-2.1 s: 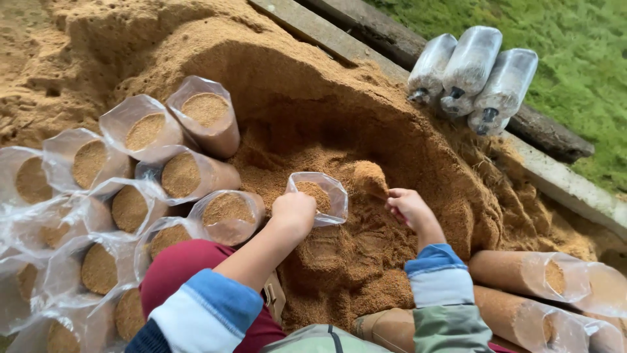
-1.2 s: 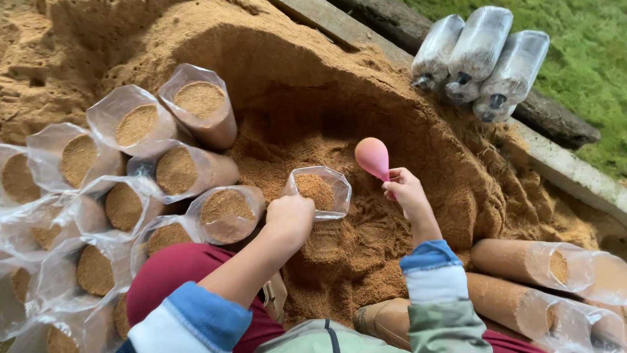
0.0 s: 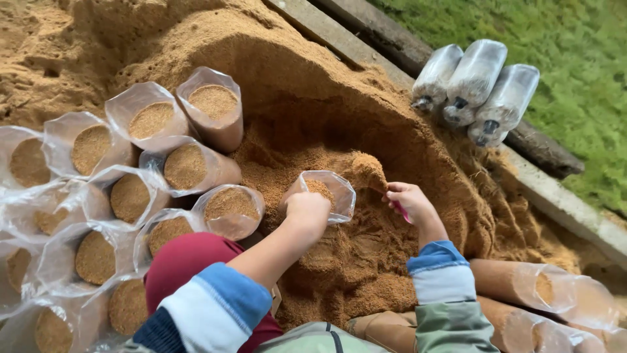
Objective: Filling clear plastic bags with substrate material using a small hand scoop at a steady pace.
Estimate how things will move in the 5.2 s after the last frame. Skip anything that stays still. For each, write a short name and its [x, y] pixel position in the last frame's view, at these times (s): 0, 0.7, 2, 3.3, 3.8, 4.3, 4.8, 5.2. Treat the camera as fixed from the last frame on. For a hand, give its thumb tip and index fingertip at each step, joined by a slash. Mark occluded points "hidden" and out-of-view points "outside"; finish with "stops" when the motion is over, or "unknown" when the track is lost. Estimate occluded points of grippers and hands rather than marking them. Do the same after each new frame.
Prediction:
pink plastic hand scoop: [371, 176] [366, 169] [364, 175] [347, 180] [347, 183] [344, 171] [372, 185] [371, 191]
left hand: [311, 213]/[315, 216] [307, 211]/[311, 213] [303, 220]/[306, 222] [304, 227]/[302, 226] [300, 219]/[303, 223] [307, 205]/[309, 207] [317, 197]/[309, 192] [305, 187]/[302, 177]
right hand: [388, 194]/[385, 186] [376, 200]/[378, 188] [375, 196]/[375, 187] [357, 199]/[357, 193] [358, 198]/[360, 193] [366, 201]/[365, 188] [386, 200]/[390, 191] [342, 190]/[342, 191]

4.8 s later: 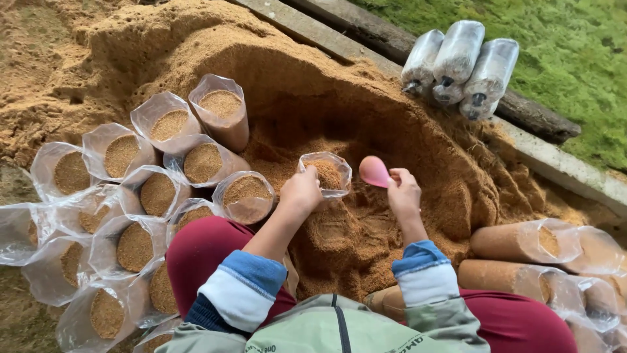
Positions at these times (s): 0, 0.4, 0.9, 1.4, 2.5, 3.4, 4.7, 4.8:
pink plastic hand scoop: [374, 172] [375, 177] [375, 185] [376, 192] stops
clear plastic bag of brown substrate: [325, 175] [327, 181] [366, 207] [415, 216] [403, 211] [408, 211] [402, 213] [401, 213]
left hand: [320, 182]/[313, 179] [308, 174]/[305, 167] [343, 207]/[348, 206] [398, 216]/[398, 219] [387, 208]/[388, 209] [398, 213]/[391, 204] [392, 207]/[393, 201] [398, 203]/[392, 199]
right hand: [386, 181]/[389, 172] [344, 177]/[345, 178] [386, 201]/[386, 202] [435, 211]/[434, 211] [425, 213]/[424, 215] [428, 213]/[425, 215] [416, 216]/[416, 215] [415, 217]/[415, 213]

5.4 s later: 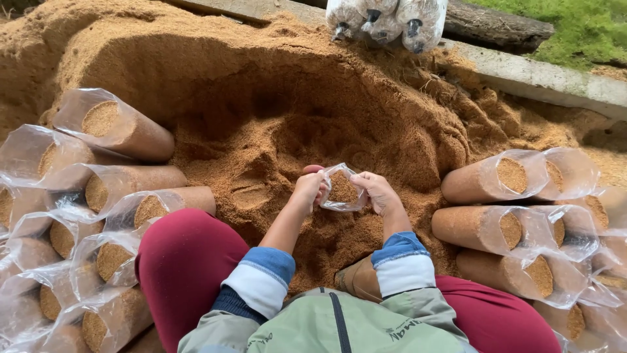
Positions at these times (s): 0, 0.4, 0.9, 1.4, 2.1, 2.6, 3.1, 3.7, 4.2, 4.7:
pink plastic hand scoop: [313, 170] [313, 170] [313, 170] [313, 170] [313, 170] [313, 170] [313, 170] [309, 172] [337, 138] [370, 136]
clear plastic bag of brown substrate: [342, 188] [343, 186] [345, 185] [341, 178] [338, 180] [331, 180] [319, 167] [307, 191] [309, 179] [310, 174]
left hand: [321, 172]/[326, 176] [321, 175]/[320, 174] [318, 176]/[322, 174] [319, 174]/[318, 168] [316, 174]/[314, 171] [307, 170]/[306, 173] [278, 187]/[279, 173] [287, 185]/[281, 196] [280, 175]/[278, 188] [281, 175]/[282, 175]
right hand: [350, 176]/[354, 180] [366, 174]/[367, 171] [370, 179]/[370, 174] [365, 186]/[370, 178] [357, 171]/[361, 163] [372, 153]/[373, 156] [340, 178]/[336, 174] [327, 189]/[321, 189] [348, 164]/[346, 159] [368, 164]/[376, 161]

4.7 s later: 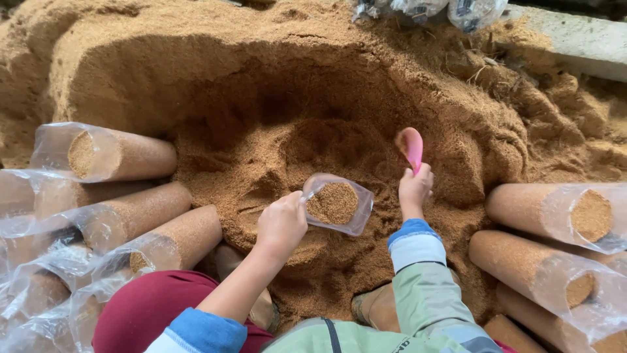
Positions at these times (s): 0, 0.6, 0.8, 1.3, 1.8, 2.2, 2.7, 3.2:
pink plastic hand scoop: [410, 148] [345, 249] [360, 238] [385, 239] [418, 190] [436, 192] [387, 157] [390, 164]
clear plastic bag of brown substrate: [335, 204] [353, 190] [358, 192] [369, 199] [350, 211] [351, 210] [337, 214] [333, 217]
left hand: [302, 205]/[304, 202] [322, 192]/[319, 177] [327, 201]/[324, 178] [346, 215]/[338, 185] [326, 217]/[324, 178] [314, 219]/[321, 178] [302, 228]/[311, 211] [312, 234]/[309, 201]
right hand: [406, 170]/[415, 167] [368, 195]/[385, 173] [384, 190]/[392, 177] [399, 192]/[407, 180] [426, 175]/[425, 164] [435, 209]/[436, 207] [397, 170]/[394, 172] [417, 169]/[419, 162]

